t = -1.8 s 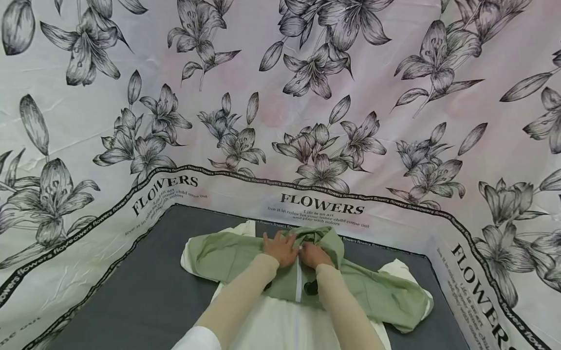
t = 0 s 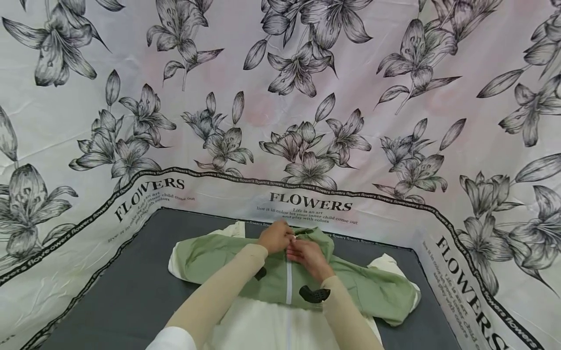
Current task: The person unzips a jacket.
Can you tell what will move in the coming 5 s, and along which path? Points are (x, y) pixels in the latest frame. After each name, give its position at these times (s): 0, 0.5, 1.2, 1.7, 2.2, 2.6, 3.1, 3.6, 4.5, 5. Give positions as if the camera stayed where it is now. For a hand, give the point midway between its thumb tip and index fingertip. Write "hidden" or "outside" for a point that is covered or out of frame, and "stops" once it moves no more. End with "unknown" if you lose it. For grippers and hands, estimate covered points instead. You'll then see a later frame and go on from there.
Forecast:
left hand: (298, 237) (300, 238) (298, 232) (303, 234) (306, 224) (308, 214) (307, 202) (304, 196) (300, 185) (301, 171)
right hand: (294, 241) (295, 242) (295, 240) (297, 241) (299, 246) (301, 247) (301, 253) (302, 259) (304, 267) (302, 275)

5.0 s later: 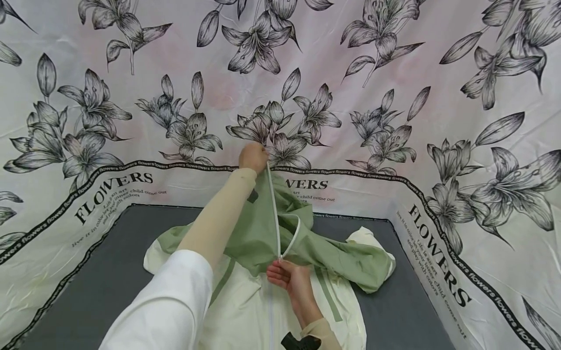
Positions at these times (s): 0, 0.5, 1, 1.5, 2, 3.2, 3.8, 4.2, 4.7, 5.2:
left hand: (272, 155) (271, 151) (268, 146) (278, 163) (289, 229) (287, 227) (285, 220) (285, 219) (281, 213) (275, 207)
right hand: (279, 260) (280, 268) (280, 278) (279, 278) (279, 250) (281, 246) (280, 254) (282, 258) (280, 267) (278, 272)

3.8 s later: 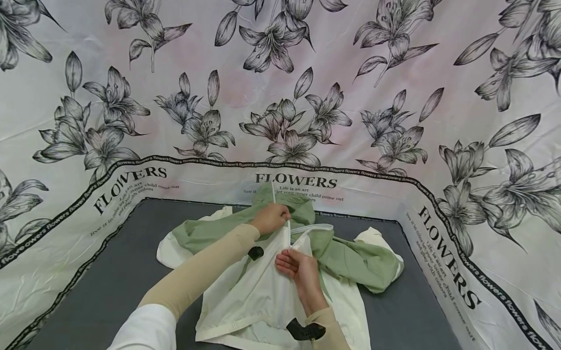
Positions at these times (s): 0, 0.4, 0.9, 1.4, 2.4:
left hand: (294, 217) (294, 216) (290, 210) (284, 204) (275, 201)
right hand: (289, 250) (290, 254) (288, 262) (286, 267) (283, 291)

